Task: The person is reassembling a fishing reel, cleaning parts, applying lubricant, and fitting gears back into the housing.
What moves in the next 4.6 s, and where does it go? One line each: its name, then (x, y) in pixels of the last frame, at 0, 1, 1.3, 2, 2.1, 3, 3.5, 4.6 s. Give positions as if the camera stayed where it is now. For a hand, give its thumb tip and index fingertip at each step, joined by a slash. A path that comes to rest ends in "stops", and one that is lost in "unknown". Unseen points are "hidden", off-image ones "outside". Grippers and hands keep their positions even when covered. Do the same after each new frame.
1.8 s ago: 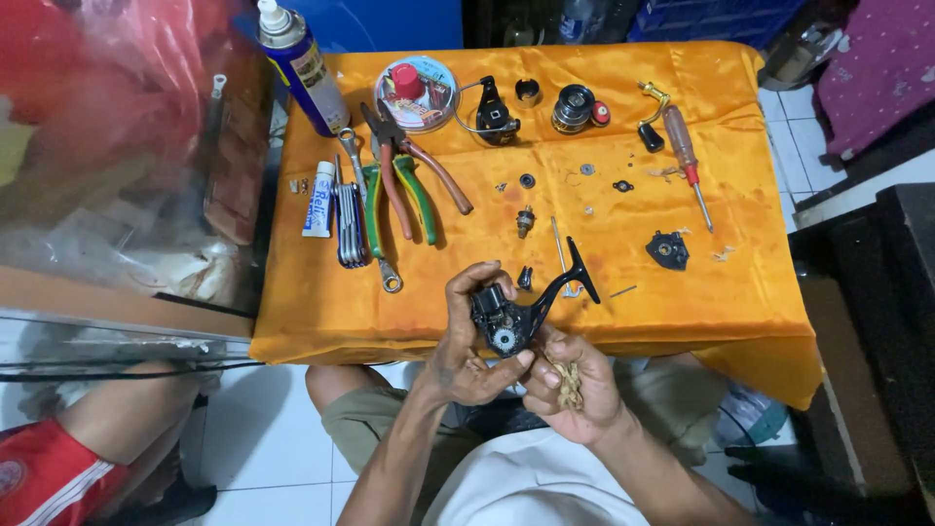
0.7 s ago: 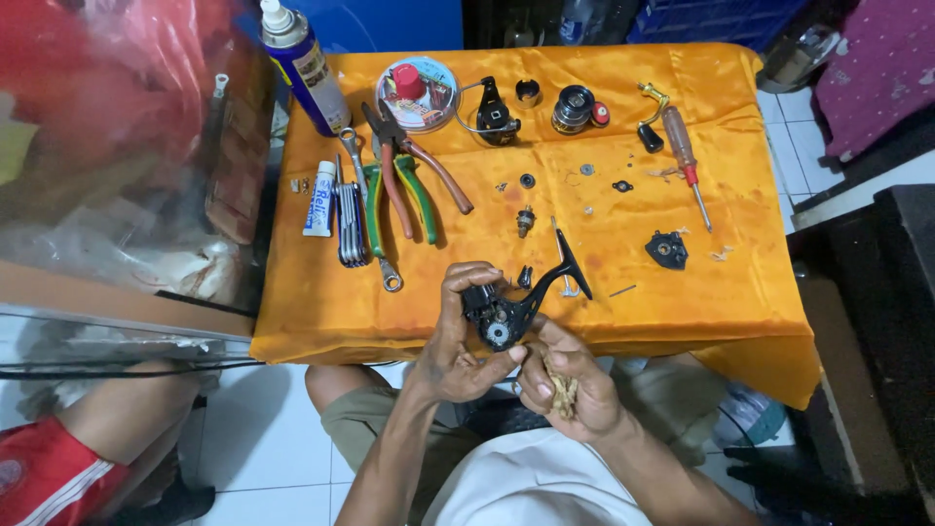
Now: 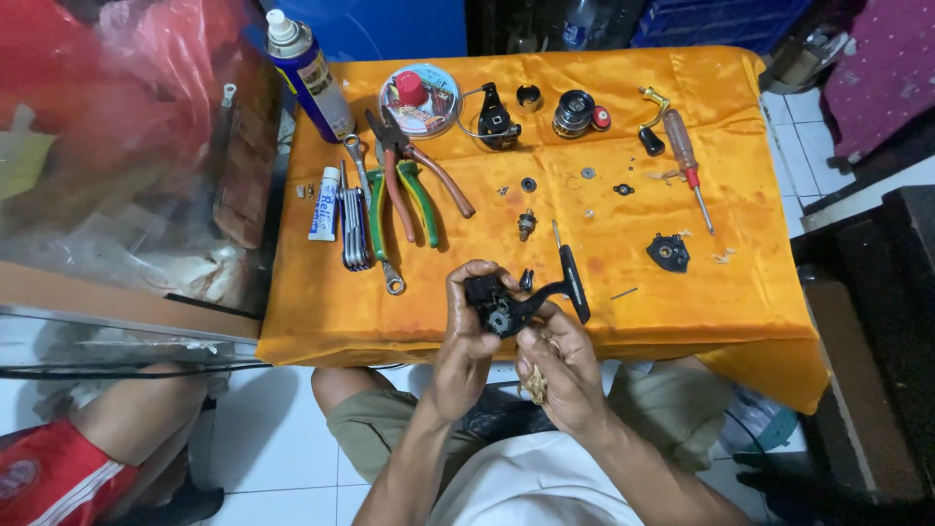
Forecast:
black fishing reel body: (507, 308) (435, 298) (435, 294) (488, 281) (502, 280) (520, 283) (514, 292) (513, 297)
crumpled brown rag: (535, 383) (535, 358) (523, 364) (542, 347) (552, 345) (585, 360) (575, 362) hidden
left hand: (499, 337)/(491, 274) (440, 279)/(457, 257) (447, 275)/(464, 256) (476, 277)/(489, 228) (488, 281)/(501, 229) (477, 257)/(515, 258) (471, 262)/(514, 256) (477, 272)/(519, 255)
right hand: (524, 334)/(514, 308) (495, 347)/(499, 305) (487, 345)/(474, 312) (497, 358)/(505, 312) (511, 332)/(503, 339) (545, 350)/(543, 315) (540, 341)/(519, 307) (539, 329)/(521, 313)

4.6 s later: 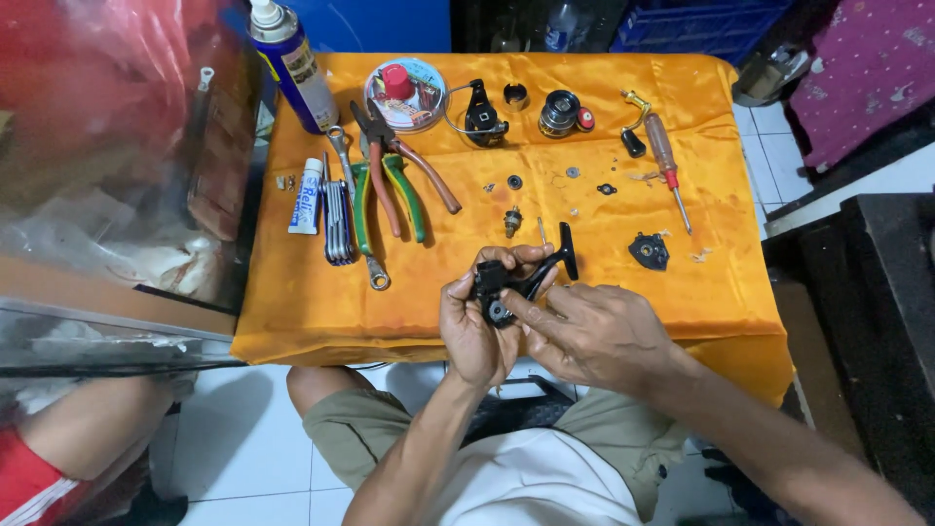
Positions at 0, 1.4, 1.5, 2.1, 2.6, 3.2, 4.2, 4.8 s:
crumpled brown rag: hidden hidden hidden (536, 323) (504, 327) (539, 309) (580, 333) (550, 320)
left hand: (466, 267)/(509, 251) (469, 263)/(509, 252) (472, 265)/(510, 256) (472, 274)/(510, 264) (480, 275)/(506, 263) (466, 263)/(501, 242) (457, 281)/(488, 260) (479, 296)/(507, 283)
right hand: (530, 324)/(510, 308) (550, 324)/(514, 305) (551, 324)/(517, 307) (531, 339)/(506, 316) (521, 330)/(504, 325) (546, 321)/(535, 296) (565, 337)/(556, 320) (532, 324)/(524, 303)

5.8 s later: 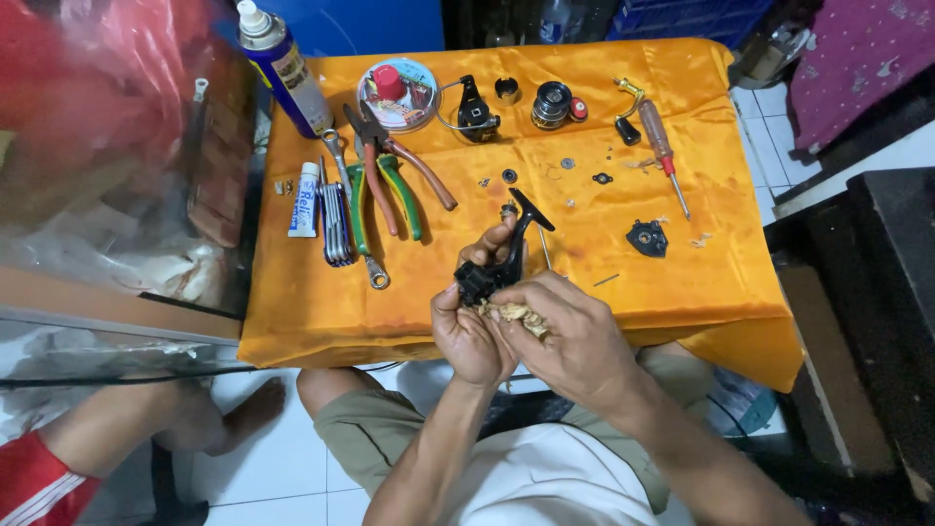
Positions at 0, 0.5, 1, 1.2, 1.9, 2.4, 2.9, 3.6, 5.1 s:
black fishing reel body: (488, 276) (501, 280) (462, 287) (447, 291) (438, 292) (438, 291) (457, 318) (413, 291) (468, 288)
crumpled brown rag: (517, 316) (514, 327) (608, 299) (622, 316) (466, 332) (542, 306) (274, 233) (280, 263) (280, 263)
left hand: (454, 284)/(480, 260) (471, 286)/(497, 272) (420, 281)/(450, 252) (407, 285)/(434, 259) (408, 294)/(437, 267) (402, 286)/(425, 260) (426, 298)/(445, 276) (376, 283)/(401, 261) (426, 279)/(455, 249)
right hand: (503, 317)/(490, 300) (498, 321)/(488, 312) (617, 280)/(604, 261) (630, 290)/(611, 274) (450, 323)/(438, 312) (514, 292)/(507, 290) (273, 240)/(249, 217) (327, 155)/(316, 104) (512, 327)/(503, 313)

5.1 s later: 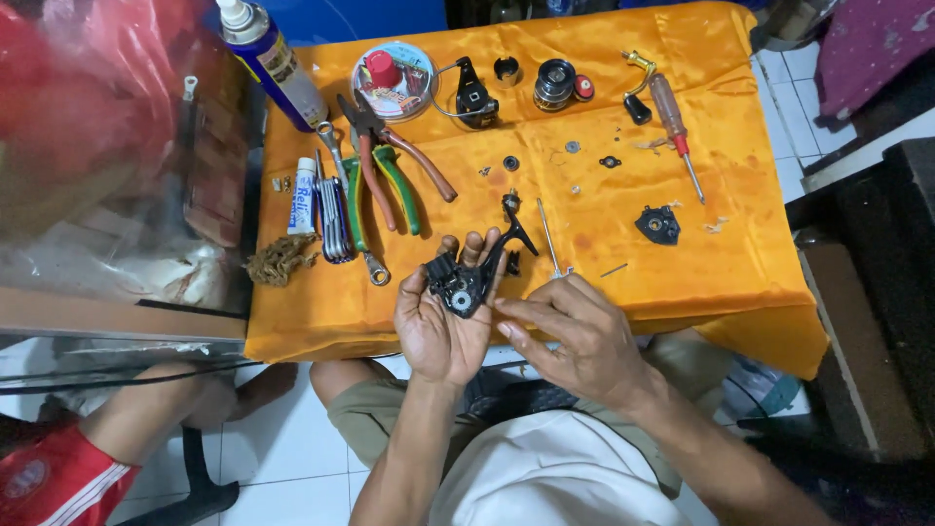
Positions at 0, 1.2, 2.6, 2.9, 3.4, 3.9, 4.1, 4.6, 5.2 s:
black fishing reel body: (465, 283) (548, 315) (397, 290) (417, 280) (424, 279) stops
blue and white grease tube: (302, 199) (302, 199) (302, 199) (302, 199) (302, 199) (302, 199) (302, 199) (304, 183) (256, 170)
small white tube cap: (305, 164) (305, 164) (305, 164) (305, 164) (305, 164) (305, 164) (305, 164) (305, 160) (253, 146)
left hand: (422, 274)/(451, 243) (513, 295)/(547, 271) (410, 320)/(361, 266) (427, 310)/(379, 264) (437, 307)/(387, 266) (336, 250)/(324, 231) (301, 187)/(287, 183) (308, 198)/(294, 190) (276, 181)/(233, 145)
right hand: (508, 325)/(498, 309) (559, 350)/(562, 315) (435, 269)/(434, 264) (443, 251)/(439, 256) (445, 255)/(443, 252) (435, 225)/(430, 218) (464, 235)/(450, 230) (550, 268)/(533, 257) (561, 292)/(545, 276)

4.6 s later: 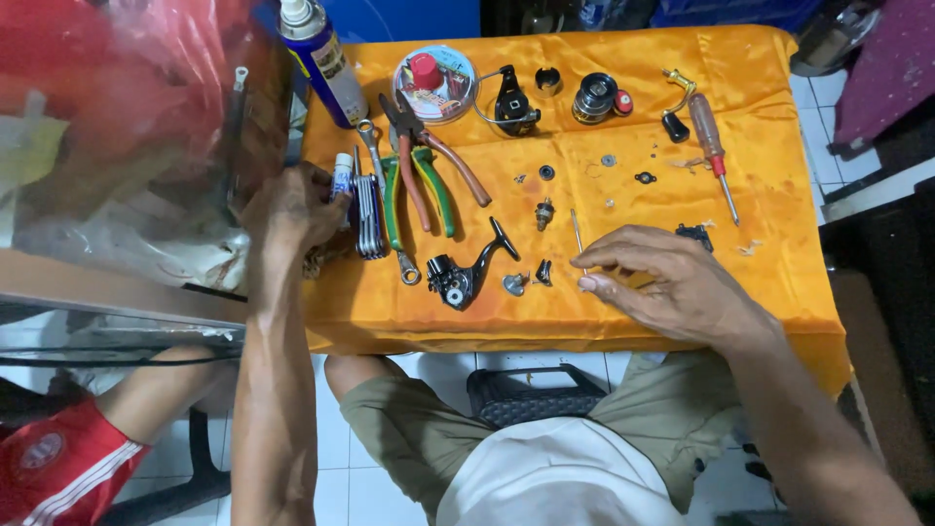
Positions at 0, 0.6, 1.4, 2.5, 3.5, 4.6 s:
blue and white grease tube: (340, 181) (298, 167) (478, 328) (413, 352) (406, 350) (436, 328)
small white tube cap: (343, 159) (297, 143) (502, 317) (467, 293) (380, 286) (380, 286)
left hand: (344, 197)/(330, 187) (317, 179)/(277, 141) (510, 375)/(474, 334) (409, 401)/(397, 367) (414, 398)/(401, 360) (413, 319)/(421, 338)
right hand: (590, 284)/(572, 271) (598, 309)/(583, 291) (497, 326)/(486, 302) (466, 307)/(454, 282) (474, 336)/(468, 312) (466, 367)/(494, 373)

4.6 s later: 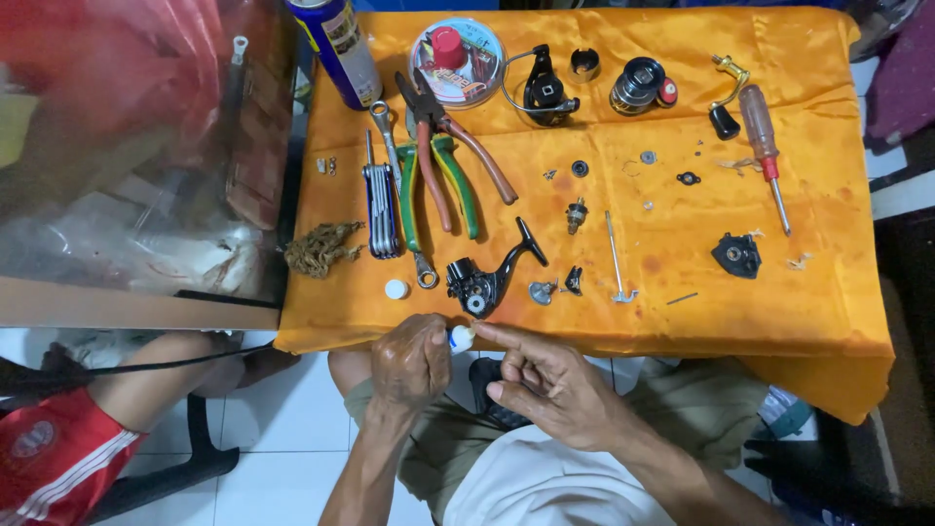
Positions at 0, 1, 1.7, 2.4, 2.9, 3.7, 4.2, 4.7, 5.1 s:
blue and white grease tube: (456, 339) (453, 337) (454, 337) (407, 321) (441, 326) stops
left hand: (433, 330)/(439, 348) (431, 326)/(431, 350) (434, 327)/(431, 347) (453, 334)/(424, 321) (472, 329)/(434, 321) stops
right hand: (491, 385)/(520, 393) (495, 394)/(476, 324) (489, 396)/(474, 333) (495, 354)/(479, 287) (505, 344)/(478, 289) (510, 338)/(477, 305) (503, 331)/(475, 302) (509, 320)/(486, 302) (504, 321)/(484, 308)

